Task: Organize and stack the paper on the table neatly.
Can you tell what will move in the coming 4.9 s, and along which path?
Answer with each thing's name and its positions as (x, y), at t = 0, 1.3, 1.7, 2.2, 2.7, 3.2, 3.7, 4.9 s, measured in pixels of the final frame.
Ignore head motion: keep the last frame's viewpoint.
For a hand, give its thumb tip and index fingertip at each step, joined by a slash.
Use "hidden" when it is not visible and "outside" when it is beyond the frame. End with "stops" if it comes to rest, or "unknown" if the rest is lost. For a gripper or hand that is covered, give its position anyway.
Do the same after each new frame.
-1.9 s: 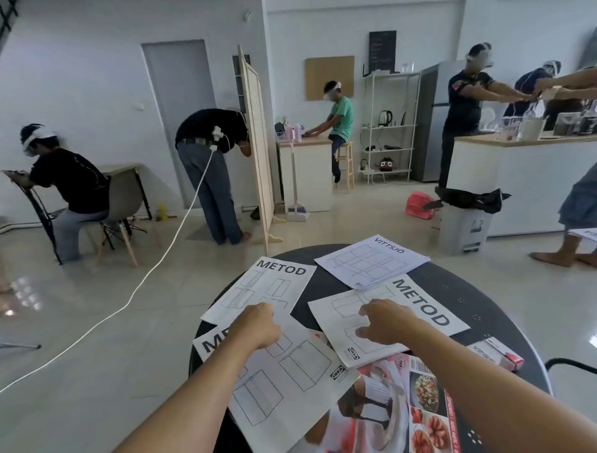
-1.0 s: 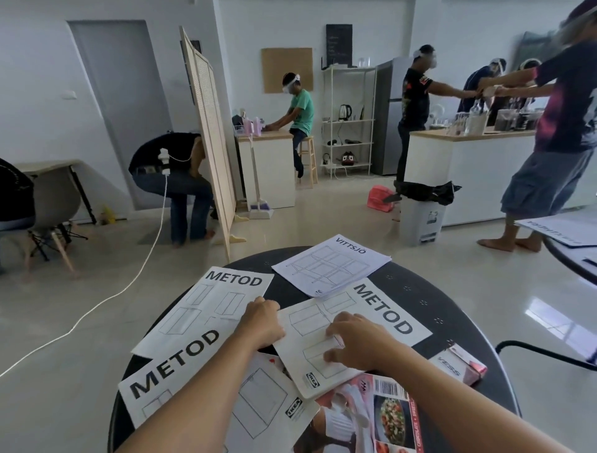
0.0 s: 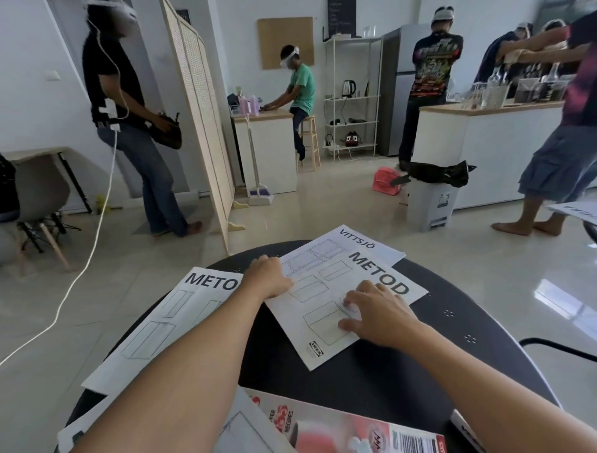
white METOD instruction booklet: (340, 299) (339, 317) (328, 323) (352, 306) (346, 310) stops
white VITTSJÖ instruction booklet: (334, 254) (285, 283) (276, 301) (292, 286) (290, 289) hidden hidden hidden
white METOD instruction booklet: (219, 434) (219, 434) (219, 434) (219, 434) (219, 434) (219, 434) (211, 450) (176, 345)
white METOD instruction booklet: (168, 322) (168, 322) (168, 322) (168, 322) (168, 322) (168, 322) (168, 322) (241, 296)
left hand: (293, 279)/(277, 268) (280, 322)/(285, 317) (280, 335)/(282, 330) (298, 316)/(301, 320) (286, 321)/(288, 316) (220, 323)/(222, 318) (60, 452)/outside (102, 350)/(98, 358)
right hand: (337, 319)/(341, 299) (368, 308)/(374, 300) (362, 306)/(363, 305) (384, 284)/(383, 284) (382, 293)/(385, 289) (321, 301)/(330, 286) (220, 392)/(237, 367) (221, 322)/(226, 323)

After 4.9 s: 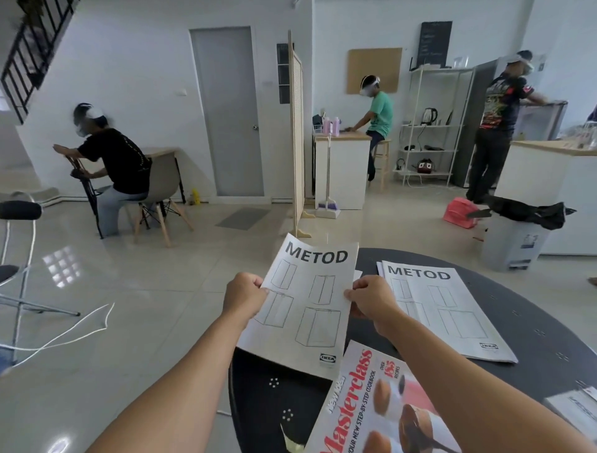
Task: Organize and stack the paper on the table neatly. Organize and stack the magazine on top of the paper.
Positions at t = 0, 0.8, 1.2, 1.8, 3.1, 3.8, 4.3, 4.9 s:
white METOD instruction booklet: (303, 304) (303, 294) (306, 286) (349, 245) (470, 300) (556, 351) stops
white METOD instruction booklet: (356, 277) (305, 309) hidden hidden hidden hidden hidden hidden
Masterclass cooking magazine: (396, 416) (396, 416) (396, 416) (396, 416) (396, 416) (396, 416) (393, 423) (384, 390)
left hand: (266, 291)/(265, 295) (273, 288)/(271, 283) (277, 272)/(279, 273) (308, 243)/(314, 239) (382, 289)/(370, 286) (345, 338)/(336, 345) (360, 354)/(360, 365) (329, 284)/(324, 291)
right hand: (347, 290)/(349, 292) (343, 298)/(349, 296) (342, 296)/(349, 294) (378, 252)/(376, 251) (461, 296)/(473, 281) (381, 383)/(388, 351) (381, 382)/(383, 357) (393, 325)/(398, 323)

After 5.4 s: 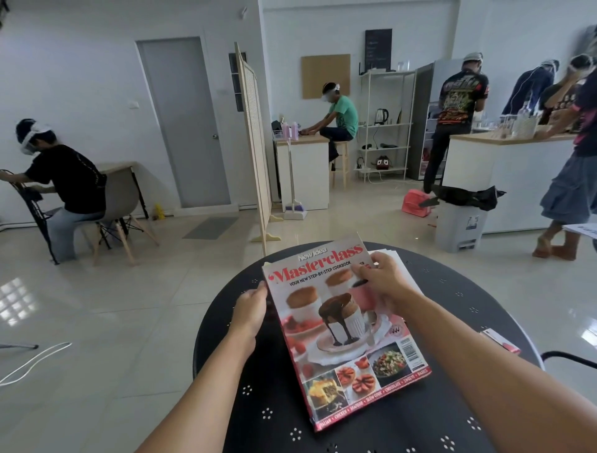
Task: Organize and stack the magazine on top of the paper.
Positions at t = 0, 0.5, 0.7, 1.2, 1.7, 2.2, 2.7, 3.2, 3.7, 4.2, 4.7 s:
Masterclass cooking magazine: (343, 327) (329, 324) (318, 321) (318, 302) (384, 280) (395, 293) (392, 295) (391, 295) (371, 277) (317, 259) (296, 253)
left hand: (264, 279)/(279, 295) (277, 301)/(284, 302) (267, 296)/(275, 297) (266, 272)/(275, 276) (341, 263)/(341, 264) (357, 277)/(359, 272) (366, 269)/(368, 267) (384, 278)/(381, 270) (345, 250)/(348, 244) (292, 233)/(298, 220) (253, 248)/(254, 229)
right hand: (350, 267)/(358, 265) (350, 275)/(350, 272) (355, 290)/(350, 278) (359, 276)/(351, 273) (418, 253)/(413, 255) (425, 263)/(418, 265) (405, 279)/(411, 264) (407, 281)/(412, 265) (390, 247)/(391, 257) (353, 237)/(341, 235) (324, 223)/(325, 205)

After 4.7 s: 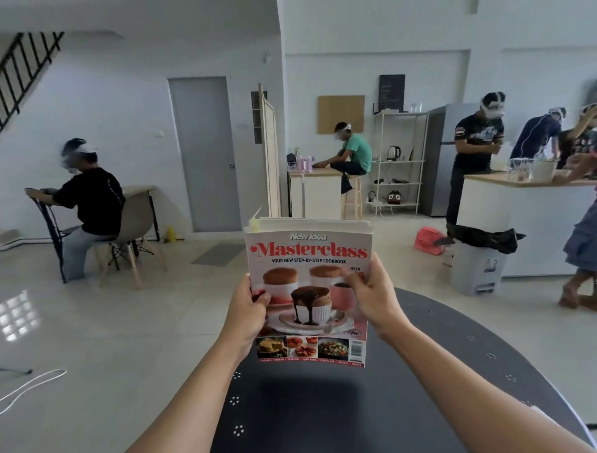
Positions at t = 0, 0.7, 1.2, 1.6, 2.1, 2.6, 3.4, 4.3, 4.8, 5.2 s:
Masterclass cooking magazine: (310, 297) (306, 309) (300, 305) (289, 306) (292, 321) (293, 361) (284, 280) (283, 293) (290, 340) (295, 357)
left hand: (268, 293)/(270, 273) (284, 272)/(269, 231) (265, 283)/(261, 265) (250, 301)/(250, 287) (248, 316)/(251, 316) (251, 354)/(253, 355) (246, 285)/(247, 271) (250, 276)/(250, 265) (254, 316)/(254, 318) (259, 337)/(257, 338)
right hand: (345, 272)/(347, 252) (329, 267)/(337, 238) (336, 280)/(336, 268) (326, 295)/(328, 287) (334, 306)/(324, 305) (330, 346)/(327, 345) (324, 272)/(323, 265) (322, 269)/(324, 254) (323, 317)/(318, 324) (331, 333)/(328, 339)

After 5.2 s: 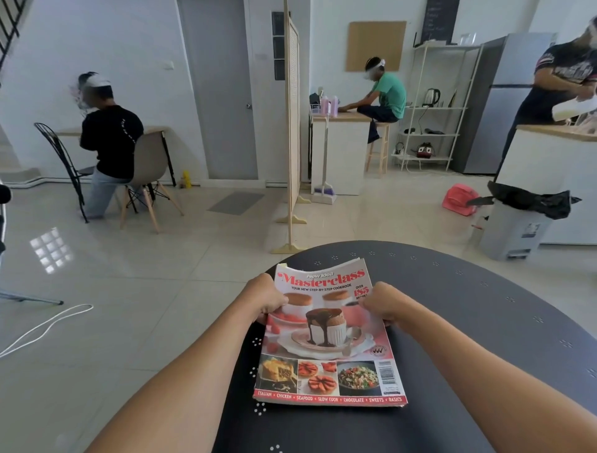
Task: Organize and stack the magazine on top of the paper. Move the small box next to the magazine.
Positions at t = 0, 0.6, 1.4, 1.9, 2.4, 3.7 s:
small white and red box: outside outside outside outside (576, 390) (423, 329)
left hand: (283, 301)/(281, 302) (285, 294)/(282, 286) (368, 322)/(364, 307) (401, 339)/(392, 318) (376, 317)/(370, 306) (371, 313)/(365, 292)
right hand: (369, 304)/(367, 310) (358, 305)/(362, 290) (528, 353)/(567, 334) outside (536, 408)/(523, 337) (418, 351)/(402, 298)

